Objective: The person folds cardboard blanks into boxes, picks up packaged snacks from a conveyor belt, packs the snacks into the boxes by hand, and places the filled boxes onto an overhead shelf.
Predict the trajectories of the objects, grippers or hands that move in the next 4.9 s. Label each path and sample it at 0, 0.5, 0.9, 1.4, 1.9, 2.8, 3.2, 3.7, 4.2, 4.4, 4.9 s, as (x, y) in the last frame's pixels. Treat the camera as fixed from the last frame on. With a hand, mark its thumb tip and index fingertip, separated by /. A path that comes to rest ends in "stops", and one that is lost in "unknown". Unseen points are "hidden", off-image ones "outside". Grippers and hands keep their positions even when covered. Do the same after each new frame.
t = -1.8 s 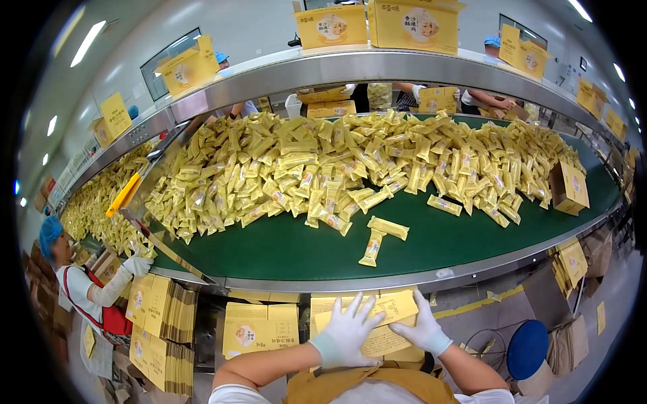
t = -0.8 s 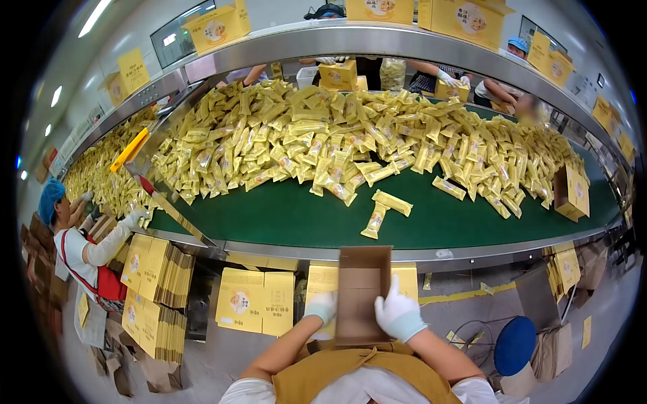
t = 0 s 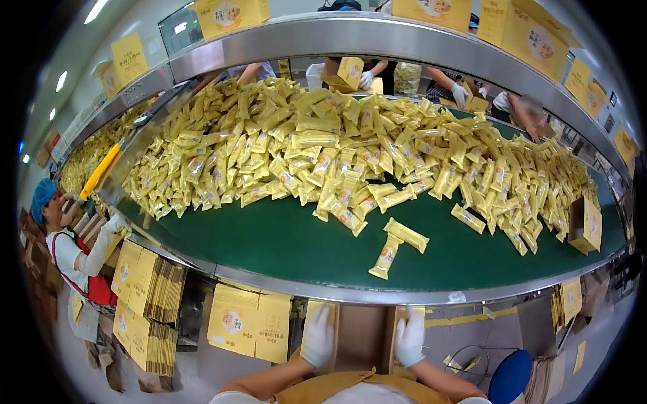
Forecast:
bunch of yellow snack packets: hidden hidden hidden hidden (423, 267) (402, 272) (407, 269) (423, 244) (425, 258) (433, 251) (434, 262)
bunch of yellow snack packets: hidden hidden hidden hidden (326, 256) (301, 264) (302, 268) (305, 223) (295, 253) (290, 240) (290, 249)
left hand: (334, 325)/(326, 306) (336, 175)/(314, 155) (331, 206)/(328, 178) (332, 250)/(337, 223) (334, 269)/(339, 248) (303, 284)/(296, 260) (304, 282)/(292, 265) (319, 232)/(295, 221) (284, 255)/(292, 241) (279, 250)/(283, 234) (296, 278)/(280, 238)
right hand: (400, 321)/(408, 306) (365, 179)/(371, 180) (354, 208)/(363, 195) (390, 233)/(399, 214) (427, 277)/(433, 262) (406, 286)/(411, 270) (408, 281)/(413, 269) (429, 249)/(429, 238) (435, 265)/(435, 255) (443, 256)/(442, 249) (427, 282)/(445, 254)

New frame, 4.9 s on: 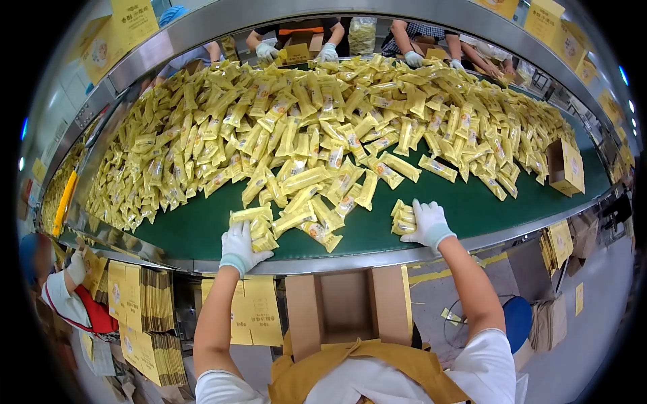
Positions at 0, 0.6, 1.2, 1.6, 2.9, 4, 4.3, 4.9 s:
bunch of yellow snack packets: (405, 218) (386, 178) (408, 205) (431, 209) (351, 331) (349, 325) stops
bunch of yellow snack packets: (257, 229) (256, 219) (261, 227) (257, 225) (361, 306) (344, 292) stops
left hand: (269, 257)/(246, 220) (258, 242)/(251, 208) (267, 248)/(250, 219) (267, 245)/(245, 218) (359, 322)/(362, 276) (331, 293)/(342, 289) (335, 237)/(328, 207) (333, 254)/(329, 221)
right hand: (403, 240)/(417, 208) (362, 174)/(382, 162) (401, 225)/(414, 196) (419, 227)/(440, 203) (340, 338)/(329, 320) (378, 276)/(368, 279) (391, 224)/(376, 206) (351, 222)/(347, 206)

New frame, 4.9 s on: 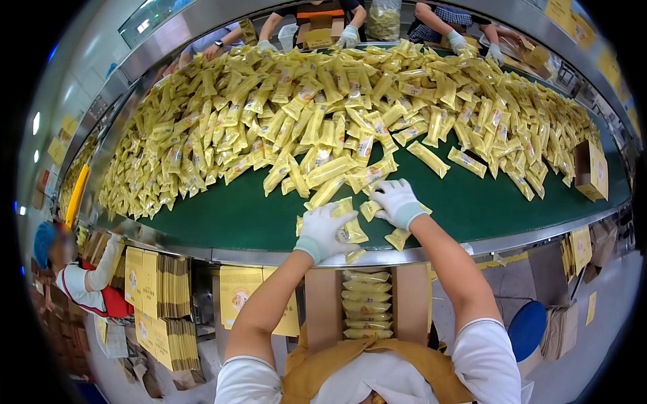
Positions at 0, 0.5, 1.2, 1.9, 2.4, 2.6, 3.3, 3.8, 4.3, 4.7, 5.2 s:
bunch of yellow snack packets: (374, 207) (440, 205) (384, 196) (400, 216) (394, 201) (380, 185) (398, 212) (386, 292) (365, 331) (358, 337) (358, 334)
bunch of yellow snack packets: (342, 217) (324, 238) (335, 251) (336, 235) (328, 241) (315, 212) (319, 224) (286, 225) (364, 300) (379, 298) (371, 287)
left hand: (357, 248)/(355, 214) (328, 242)/(316, 210) (329, 260)/(336, 243) (336, 257)/(339, 222) (330, 265)/(324, 225) (320, 235)/(307, 199) (330, 247)/(312, 200) (298, 236)/(271, 197) (364, 339)/(364, 259) (382, 315)/(384, 275) (368, 305)/(381, 274)
right hand: (377, 215)/(374, 198) (438, 214)/(448, 203) (398, 192)/(390, 187) (398, 230)/(399, 205) (405, 221)/(396, 188) (399, 198)/(378, 171) (401, 232)/(399, 194) (395, 321)/(383, 286) (363, 341)/(343, 316) (354, 346)/(343, 319) (366, 345)/(353, 327)

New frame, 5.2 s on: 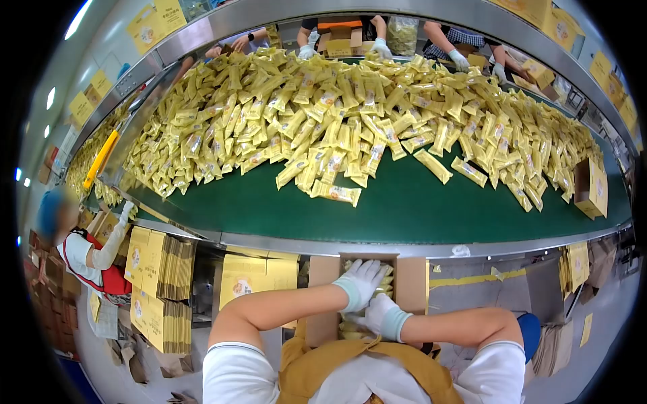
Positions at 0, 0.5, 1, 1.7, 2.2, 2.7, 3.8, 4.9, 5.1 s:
bunch of yellow snack packets: (356, 325) (365, 313) (365, 313) (365, 313) (365, 313) (365, 313) hidden hidden hidden
bunch of yellow snack packets: hidden hidden hidden (439, 203) (423, 198) (429, 206) (358, 318) (377, 343) (377, 343)
bunch of yellow snack packets: hidden hidden (353, 181) (356, 188) (354, 195) (341, 211) (328, 233) (367, 281) (366, 281)
left hand: (368, 296)/(382, 266) (340, 177)/(317, 147) (351, 196)/(353, 167) (356, 201)/(357, 171) (355, 209)/(349, 188) (339, 213)/(345, 199) (338, 266)/(326, 211) (378, 328)/(385, 290) (385, 341)/(384, 293)
right hand: (362, 336)/(351, 317) (352, 180)/(351, 160) (380, 196)/(375, 178) (437, 212)/(455, 196) (415, 205)/(425, 197) (434, 217)/(439, 211) (372, 327)/(365, 308) (392, 269)/(403, 246) (379, 262)/(395, 260)

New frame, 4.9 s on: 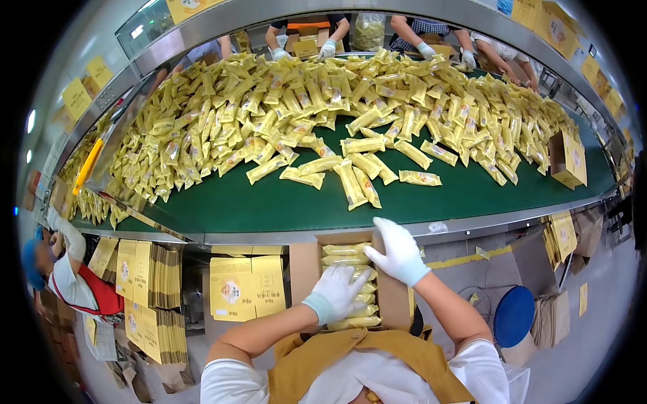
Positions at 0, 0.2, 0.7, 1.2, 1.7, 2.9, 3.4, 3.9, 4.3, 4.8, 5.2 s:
yellow cardboard box: (351, 285) (349, 282) (373, 260) (362, 173) outside hidden hidden hidden hidden hidden hidden
yellow cardboard box: hidden hidden (349, 289) (349, 289) (349, 289) (349, 289) (349, 289) (357, 283) (380, 286) (368, 291) (348, 293)
bunch of yellow snack packets: (355, 315) (355, 315) (357, 297) (313, 180) hidden hidden hidden hidden hidden hidden hidden
bunch of yellow snack packets: (347, 263) (346, 262) (387, 244) (382, 162) hidden hidden hidden hidden hidden hidden hidden
left hand: (364, 308)/(366, 269) (373, 320)/(365, 273) (302, 275)/(293, 252) (328, 204)/(319, 178) outside (322, 171)/(315, 154) (295, 244)/(295, 246) (299, 264)/(288, 250) (335, 336)/(360, 328) (337, 327)/(326, 316) (354, 282)/(359, 266)
right hand: (368, 246)/(377, 223) (357, 243)/(373, 241) (416, 231)/(419, 227) (426, 171)/(424, 174) outside (370, 156)/(375, 142) (424, 211)/(420, 224) (417, 250)/(415, 246) (465, 248)/(460, 233) (426, 279)/(424, 269) (390, 330)/(379, 289)

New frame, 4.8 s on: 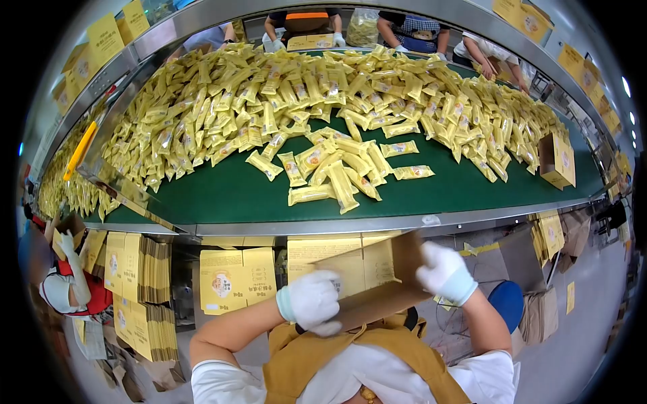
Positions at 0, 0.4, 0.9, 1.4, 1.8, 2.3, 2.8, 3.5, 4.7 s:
yellow cardboard box: (366, 281) (348, 283) (352, 279) (372, 273) (355, 273) (348, 273) stops
bunch of yellow snack packets: hidden hidden hidden hidden hidden hidden (337, 177) (321, 191) (324, 163)
bunch of yellow snack packets: hidden hidden hidden hidden hidden hidden (362, 167) (380, 191) (376, 188)
left hand: (339, 316)/(327, 306) (356, 270)/(362, 254) (351, 314)/(370, 261) (322, 268)/(345, 258) (325, 266)/(319, 265) (300, 266)/(305, 261) (348, 187)/(338, 161) (324, 215)/(319, 185) (322, 178)/(312, 163)
right hand: (424, 268)/(422, 259) (392, 318)/(379, 278) (391, 272)/(397, 242) (415, 258)/(414, 248) (374, 274)/(390, 247) (392, 267)/(389, 259) (361, 186)/(366, 160) (384, 209)/(378, 184) (381, 202)/(385, 192)

